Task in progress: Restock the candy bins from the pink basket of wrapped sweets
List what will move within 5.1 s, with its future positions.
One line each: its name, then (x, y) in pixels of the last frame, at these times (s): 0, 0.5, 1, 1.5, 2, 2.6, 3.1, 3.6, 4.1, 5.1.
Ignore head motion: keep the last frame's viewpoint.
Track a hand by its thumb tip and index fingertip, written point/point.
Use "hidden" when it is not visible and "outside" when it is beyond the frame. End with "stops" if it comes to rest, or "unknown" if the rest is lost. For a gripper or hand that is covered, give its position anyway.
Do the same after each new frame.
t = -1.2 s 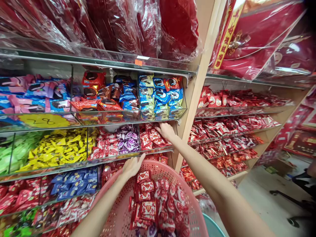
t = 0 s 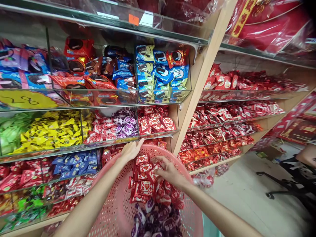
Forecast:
red and white candy packet: (154, 175) (150, 179) (147, 184) stops
right hand: (155, 170)/(154, 159) (150, 185)/(146, 174) (147, 191)/(149, 177) (151, 176)/(153, 169) (153, 161)/(154, 158) (151, 164)/(152, 159) (150, 166)/(152, 160) (151, 166)/(152, 157) (161, 130)/(160, 133) (167, 118)/(169, 121)

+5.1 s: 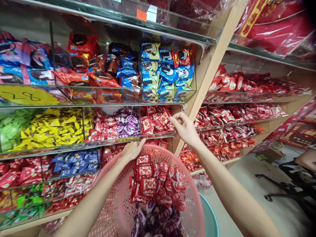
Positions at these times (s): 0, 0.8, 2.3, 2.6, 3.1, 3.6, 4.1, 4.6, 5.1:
red and white candy packet: (169, 126) (146, 171) (148, 173) (148, 173) (148, 173) (148, 173) hidden hidden hidden
red and white candy packet: hidden hidden hidden (161, 125) (169, 121) (152, 159) (150, 168) (148, 169) (148, 171)
right hand: (171, 118)/(173, 121) (142, 169)/(146, 170) (160, 131)/(155, 122) (162, 131)/(155, 121) (169, 125)/(172, 123) (159, 155)/(161, 155) (157, 166)/(158, 163) (154, 170)/(153, 168) (152, 172)/(154, 167)

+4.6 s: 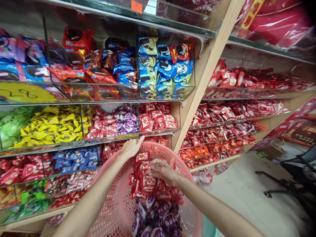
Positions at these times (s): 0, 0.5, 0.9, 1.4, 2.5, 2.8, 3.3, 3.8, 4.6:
red and white candy packet: hidden hidden hidden hidden hidden hidden (168, 117) (152, 167) (148, 178)
right hand: (152, 167)/(152, 165) (150, 169)/(153, 164) (156, 172)/(153, 165) (153, 168)/(149, 167) (173, 119)/(166, 112) (173, 121)/(168, 118) (168, 119)/(168, 114) (160, 172)/(151, 159) (151, 185)/(152, 179)

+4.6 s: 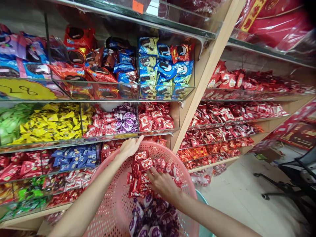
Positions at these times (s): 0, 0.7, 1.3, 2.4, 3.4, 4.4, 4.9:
pink plastic basket: (142, 198) (144, 193) (144, 191) (144, 193) stops
red and white candy packet: hidden hidden hidden (159, 123) (159, 123) (159, 123) (164, 119)
right hand: (149, 184)/(150, 178) (163, 116)/(162, 114) (152, 110)/(147, 104) (150, 148)/(154, 150) (147, 148)/(151, 143) (164, 122)/(165, 122) (173, 117)/(173, 117)

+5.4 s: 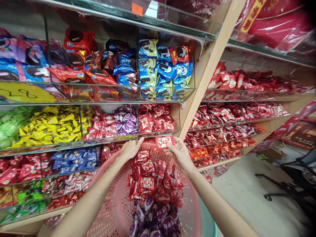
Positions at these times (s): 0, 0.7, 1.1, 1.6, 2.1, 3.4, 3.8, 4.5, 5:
red and white candy packet: (164, 142) (164, 162) (152, 163) (147, 166) (146, 165) stops
right hand: (168, 144)/(171, 139) (164, 156)/(160, 158) (157, 169)/(153, 158) (152, 162)/(152, 158) (148, 161)/(156, 156) (148, 170)/(151, 159) (148, 165)/(153, 153) (167, 128)/(166, 119) (169, 125)/(169, 121)

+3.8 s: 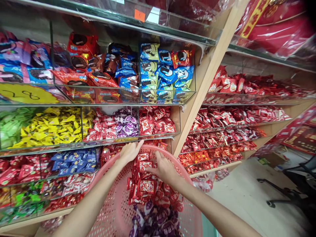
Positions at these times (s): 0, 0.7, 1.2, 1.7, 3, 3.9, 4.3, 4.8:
red and white candy packet: hidden (169, 124) (169, 125) (144, 166) stops
right hand: (148, 167)/(153, 156) (168, 130)/(166, 122) (170, 128)/(170, 124) (150, 183)/(150, 173) (148, 190)/(148, 181) (150, 190)/(145, 185) (147, 191)/(143, 182) (161, 132)/(158, 128)

